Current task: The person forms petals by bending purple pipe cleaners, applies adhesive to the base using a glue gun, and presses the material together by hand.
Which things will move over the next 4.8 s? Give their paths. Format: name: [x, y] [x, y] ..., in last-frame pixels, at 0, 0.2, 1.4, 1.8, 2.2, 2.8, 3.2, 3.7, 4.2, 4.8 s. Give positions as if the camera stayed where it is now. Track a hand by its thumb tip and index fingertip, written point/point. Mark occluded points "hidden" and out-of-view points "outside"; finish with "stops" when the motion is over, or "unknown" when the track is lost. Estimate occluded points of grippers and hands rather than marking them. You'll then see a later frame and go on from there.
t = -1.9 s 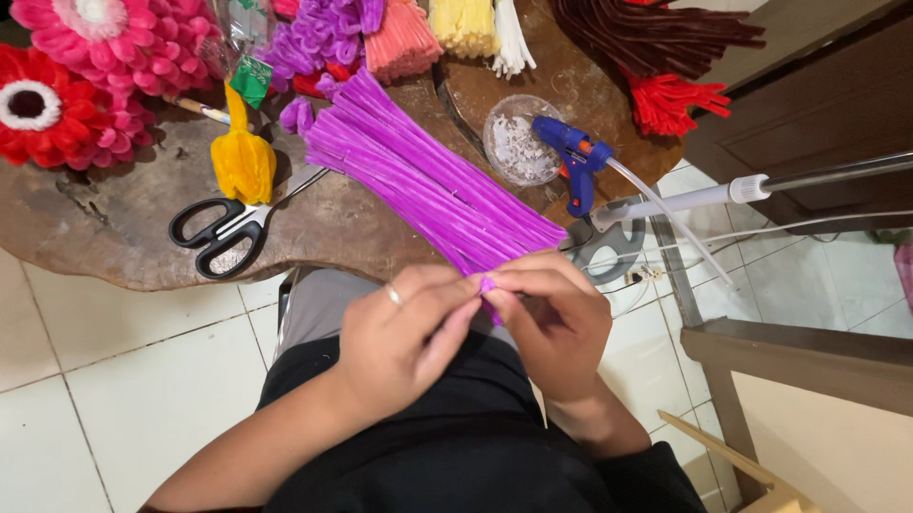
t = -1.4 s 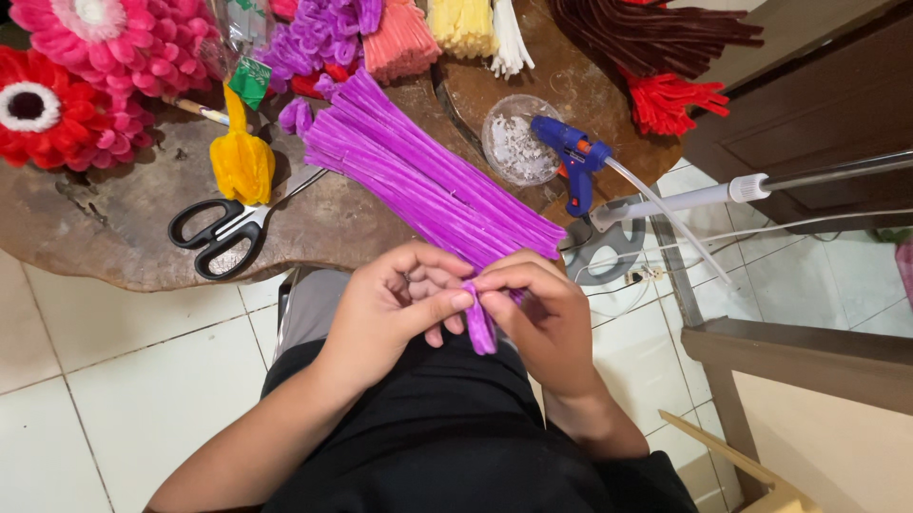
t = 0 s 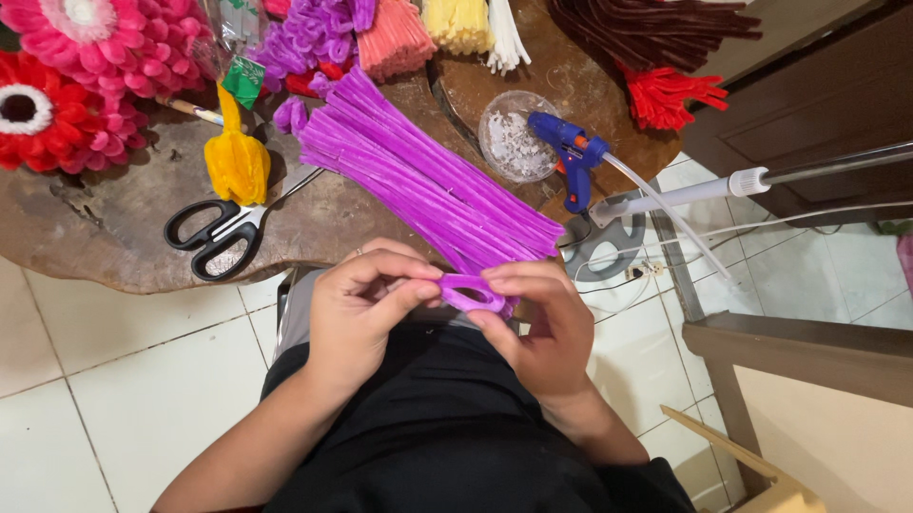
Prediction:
purple pipe cleaner petal: [472, 292] [471, 295] [472, 299] [476, 316] [472, 311] [474, 311] [473, 308] [463, 294] [440, 303] [459, 324]
left hand: [436, 284]/[434, 271] [436, 284]/[432, 277] [423, 286]/[422, 278] [435, 301]/[432, 292] [426, 293]/[425, 285] [433, 296]/[427, 287] [443, 297]/[435, 288] [450, 290]/[455, 255] [432, 278]/[457, 269] [460, 298]/[473, 292]
right hand: [467, 308]/[494, 286] [469, 305]/[496, 292] [471, 317]/[494, 286] [481, 321]/[493, 306] [489, 317]/[497, 309] [488, 312]/[494, 308] [472, 317]/[486, 302] [463, 316]/[479, 300] [564, 237]/[578, 238] [567, 165]/[570, 167]

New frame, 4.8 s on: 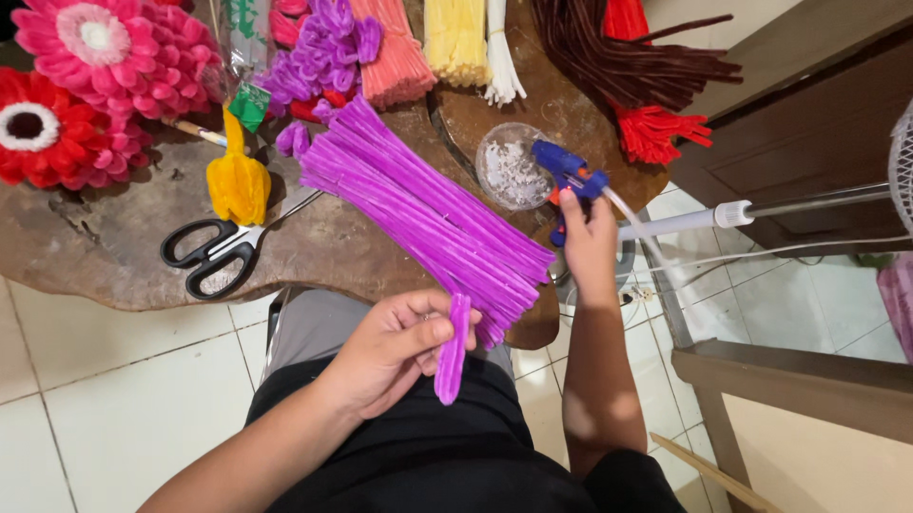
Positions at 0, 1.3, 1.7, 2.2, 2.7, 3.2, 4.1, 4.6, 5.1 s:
purple pipe cleaner petal: [454, 349] [467, 361] [467, 367] [467, 366] [465, 367] [468, 367] [467, 364] [462, 359] [462, 352]
blue hot glue gun: [571, 175] [603, 320] [602, 318] [611, 327] [615, 327] [625, 326] [617, 314] [593, 201] [557, 205]
left hand: [455, 324]/[468, 318] [471, 336]/[477, 314] [472, 349]/[477, 321] [471, 347]/[476, 319] [474, 346]/[478, 318] [475, 345]/[479, 320] [467, 343]/[472, 321] [463, 339]/[469, 314] [461, 333]/[468, 306]
right hand: [561, 196]/[564, 198] [624, 356]/[601, 301] [619, 355]/[600, 293] [629, 359]/[607, 304] [633, 361]/[609, 304] [640, 359]/[619, 305] [647, 342]/[611, 293] [597, 217]/[591, 218] [550, 221]/[570, 203]

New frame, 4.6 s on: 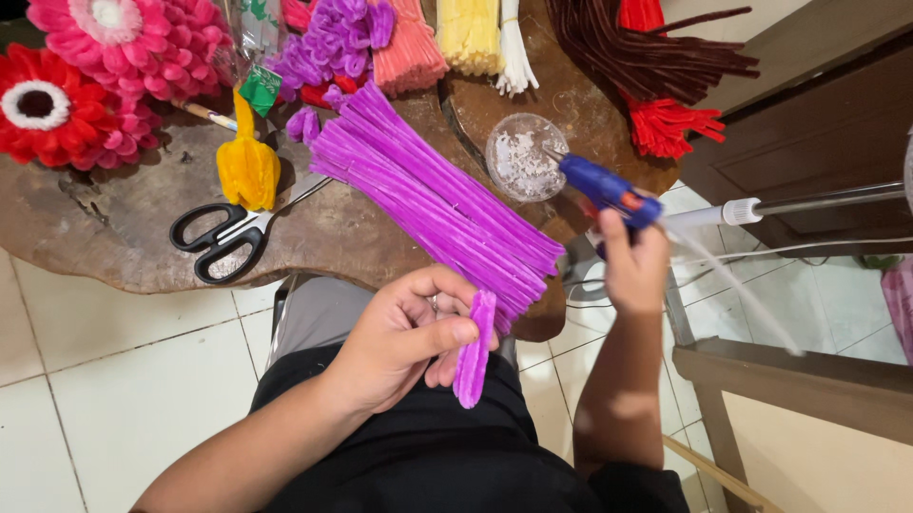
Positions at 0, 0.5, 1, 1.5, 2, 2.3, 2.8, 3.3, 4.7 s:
purple pipe cleaner petal: [475, 349] [474, 343] [476, 341] [468, 335] [470, 332] [468, 333] [476, 328] [469, 322] [483, 327]
blue hot glue gun: [608, 192] [569, 197] [593, 204] [545, 145] [574, 143] [568, 158] stops
left hand: [476, 330]/[482, 305] [474, 323]/[480, 297] [477, 320]/[482, 298] [467, 312]/[473, 292] [469, 308]/[474, 289] [467, 310]/[472, 290] [474, 305]/[479, 287] [465, 305]/[464, 295] [486, 326]/[483, 303]
right hand: [609, 209]/[602, 211] [560, 213]/[581, 196] [578, 227]/[594, 214] [539, 156]/[558, 151] [569, 155]/[580, 154] [555, 184]/[576, 170] [515, 330]/[544, 304] [465, 361]/[474, 353] [497, 314]/[503, 303]

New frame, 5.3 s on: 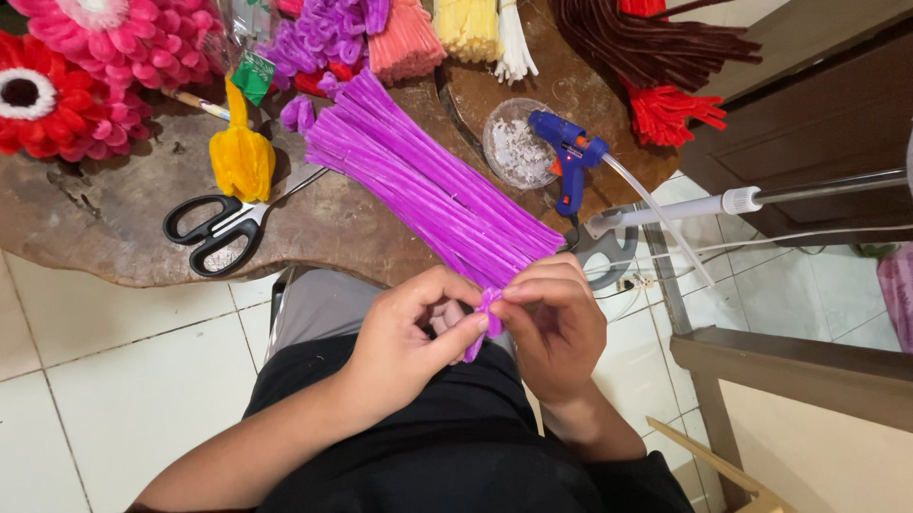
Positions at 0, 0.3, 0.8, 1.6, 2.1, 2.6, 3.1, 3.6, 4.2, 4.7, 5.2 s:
purple pipe cleaner petal: [485, 319] [487, 309] [480, 288] [479, 293] [472, 293] [477, 290] [478, 293] [474, 282] [452, 292] [451, 284] [466, 280]
left hand: [490, 320]/[489, 299] [491, 316]/[481, 305] [476, 299]/[470, 293] [470, 302]/[481, 295] [472, 305]/[477, 283] [470, 300]/[476, 283] [474, 302]/[482, 290] [470, 292]/[474, 278] [445, 264]/[451, 268] [433, 251]/[440, 269] [434, 242]/[444, 256]
right hand: [489, 301]/[504, 295] [490, 296]/[508, 293] [472, 296]/[493, 286] [484, 291]/[491, 290] [482, 296]/[486, 289] [483, 292]/[487, 288] [486, 294]/[489, 292] [481, 282]/[482, 277] [502, 273]/[483, 264] [452, 287]/[459, 273] [450, 286]/[464, 252]

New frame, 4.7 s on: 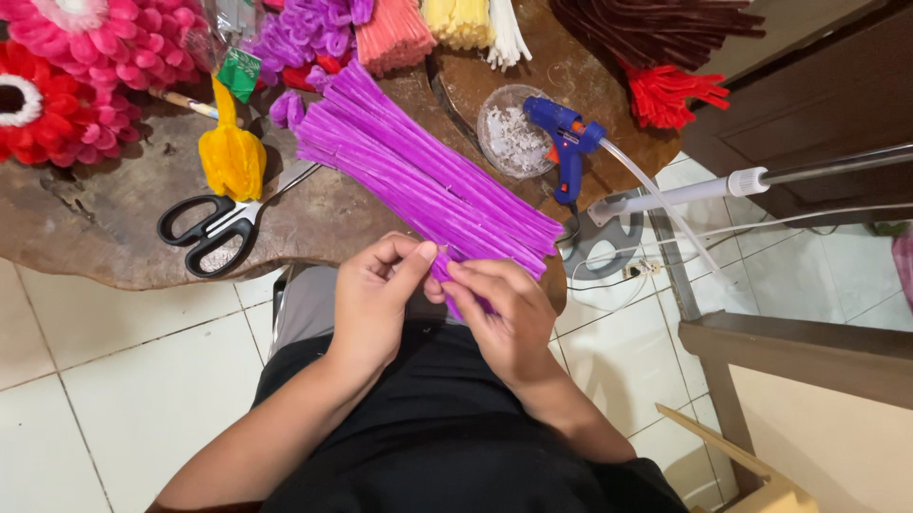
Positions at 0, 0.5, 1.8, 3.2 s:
purple pipe cleaner petal: [445, 278] [460, 273] [451, 289] [445, 297]
left hand: [425, 245]/[434, 262] [426, 236]/[437, 249] [443, 289]/[447, 271] [424, 259]/[438, 255]
right hand: [445, 281]/[451, 266] [443, 280]/[456, 245] [467, 294]/[463, 281] [561, 236]/[554, 231]

